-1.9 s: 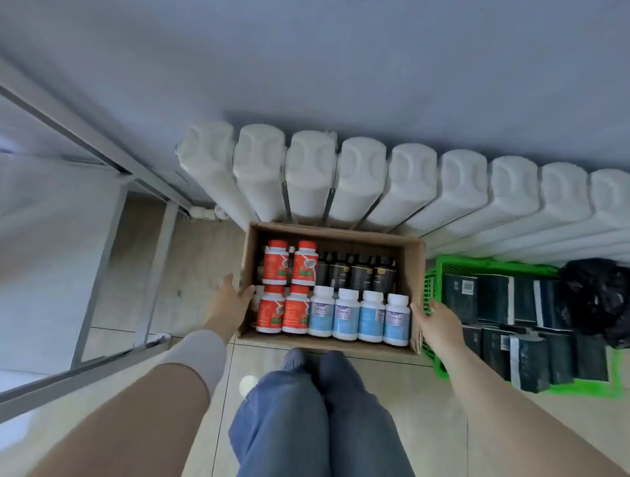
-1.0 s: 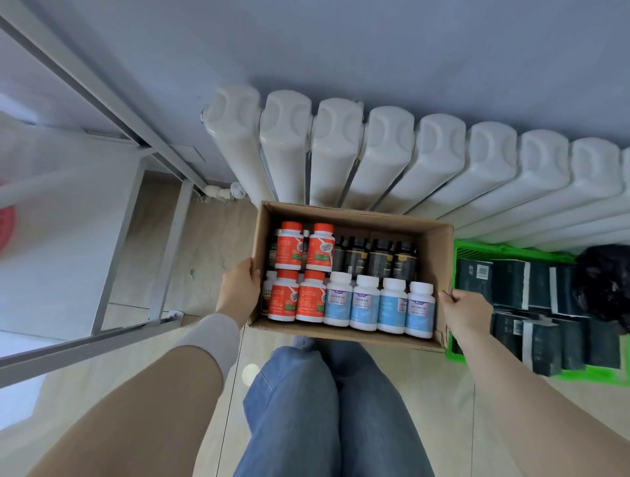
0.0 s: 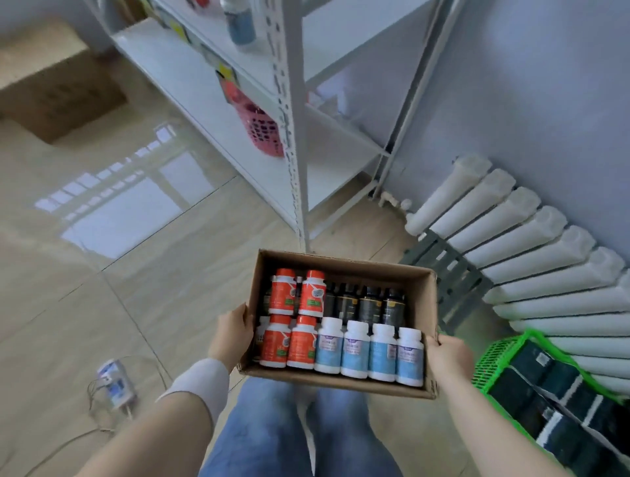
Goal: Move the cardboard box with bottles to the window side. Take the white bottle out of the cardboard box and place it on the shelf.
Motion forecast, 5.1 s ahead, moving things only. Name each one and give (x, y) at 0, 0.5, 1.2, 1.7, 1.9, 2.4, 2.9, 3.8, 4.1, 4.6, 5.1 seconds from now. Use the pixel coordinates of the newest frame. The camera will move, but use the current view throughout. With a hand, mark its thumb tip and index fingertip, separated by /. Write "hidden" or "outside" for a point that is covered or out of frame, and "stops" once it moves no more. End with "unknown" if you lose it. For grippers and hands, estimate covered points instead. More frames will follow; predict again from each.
open cardboard box: (341, 323) (183, 283) (68, 145) (10, 70) outside outside outside (16, 43) stops
white bottle with blue label: (411, 358) (411, 358) (411, 358) (411, 358) (411, 358) (411, 358) (411, 358) (411, 358) (411, 358) (29, 16) (32, 20)
white bottle with blue label: (383, 353) (383, 353) (383, 353) (383, 353) (383, 353) (383, 353) (383, 353) (383, 353) (383, 353) (24, 27) (10, 16)
left hand: (250, 312)/(255, 323) (58, 315)/(69, 318) outside outside outside outside outside outside outside (19, 18)/(25, 25) (7, 11)/(10, 13)
right hand: (431, 339)/(427, 355) (246, 256)/(245, 268) (100, 85)/(114, 91) (31, 13)/(47, 20) outside/(36, 0) outside outside (27, 5)/(39, 6) (11, 7)/(21, 4) (30, 14)/(38, 14) (30, 21)/(38, 17)

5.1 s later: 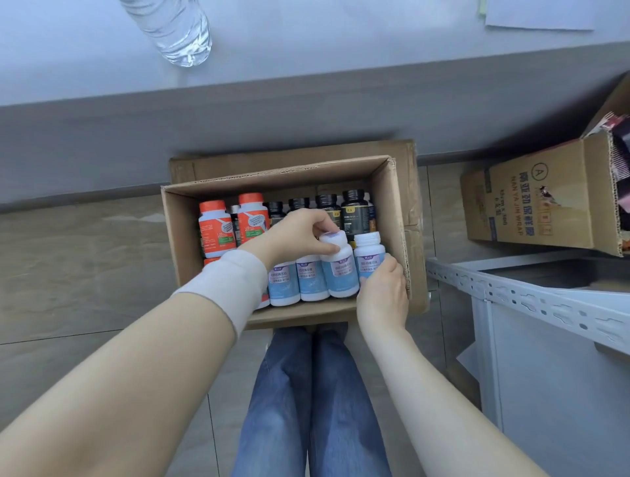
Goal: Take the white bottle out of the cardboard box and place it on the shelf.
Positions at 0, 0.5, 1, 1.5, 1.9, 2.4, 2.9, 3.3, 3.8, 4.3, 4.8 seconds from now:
white bottle with blue label: (370, 257) (383, 281) outside hidden hidden hidden hidden hidden hidden hidden hidden
white bottle with blue label: (339, 265) (323, 255) outside hidden hidden hidden hidden hidden hidden hidden hidden
left hand: (339, 246)/(338, 233) (316, 229)/(318, 218) outside unknown
right hand: (370, 274)/(388, 254) (364, 295)/(396, 269) outside unknown

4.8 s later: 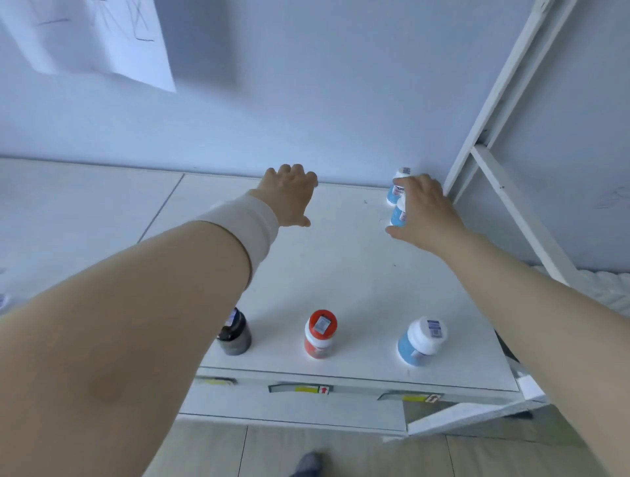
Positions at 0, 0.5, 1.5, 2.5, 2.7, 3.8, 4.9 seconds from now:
white bottle with blue label: outside outside outside outside outside outside (171, 366)
left hand: (309, 219)/(311, 177) outside outside outside outside outside (71, 416)/(106, 366)
right hand: (386, 228)/(395, 181) (27, 266)/(26, 192) outside outside outside outside outside

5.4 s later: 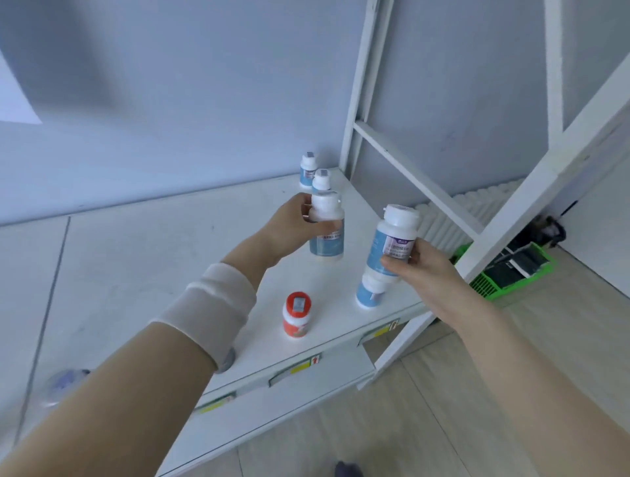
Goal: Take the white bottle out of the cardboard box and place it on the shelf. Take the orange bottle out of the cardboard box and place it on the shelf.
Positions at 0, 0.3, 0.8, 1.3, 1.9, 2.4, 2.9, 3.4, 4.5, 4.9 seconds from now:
white bottle with blue label: (393, 242) (382, 231) (355, 242) stops
white bottle with blue label: (326, 225) (345, 209) (339, 212) stops
left hand: (337, 224)/(326, 207) (354, 211)/(342, 191) (347, 220)/(338, 202) (345, 227)/(331, 202) (234, 273)/(221, 224) unknown
right hand: (378, 259)/(380, 241) (371, 249)/(377, 229) (346, 262)/(349, 237) (350, 271)/(350, 240) (320, 232)/(304, 185) outside unknown

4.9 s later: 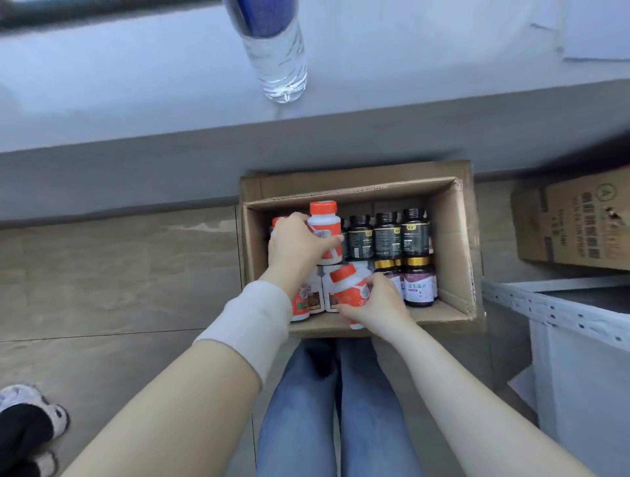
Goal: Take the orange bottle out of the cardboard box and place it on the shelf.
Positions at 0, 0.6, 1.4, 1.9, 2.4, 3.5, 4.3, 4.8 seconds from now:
orange bottle: (325, 232) outside hidden hidden hidden hidden hidden hidden
orange bottle: (351, 293) outside hidden hidden hidden hidden hidden hidden
right hand: (334, 306)/(358, 284) outside unknown

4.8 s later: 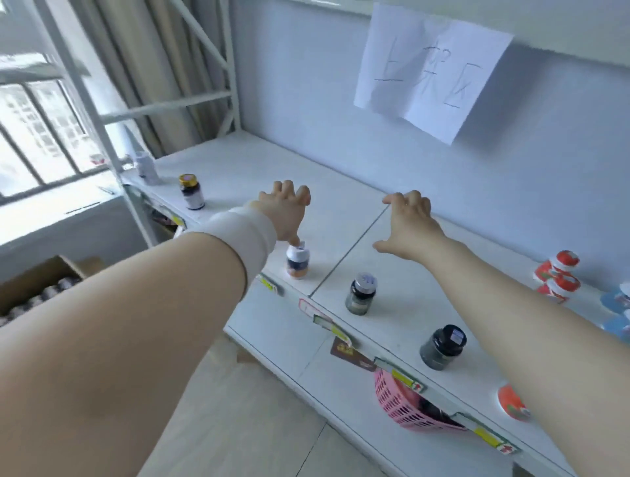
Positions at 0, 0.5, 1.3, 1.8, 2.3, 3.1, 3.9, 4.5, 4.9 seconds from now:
orange bottle: hidden outside outside outside outside outside (196, 318) (523, 317) (582, 309)
orange bottle: hidden outside outside outside outside outside (174, 403) (564, 403) outside
left hand: (302, 243)/(303, 198) outside outside outside outside outside (211, 297)/(217, 308) (558, 306)/(545, 301) (612, 311)/(599, 296)
right hand: (374, 243)/(387, 199) (45, 248)/(50, 212) outside outside outside/(1, 335) outside (165, 397)/(213, 378) (543, 393)/(550, 377) (602, 358)/(622, 345)

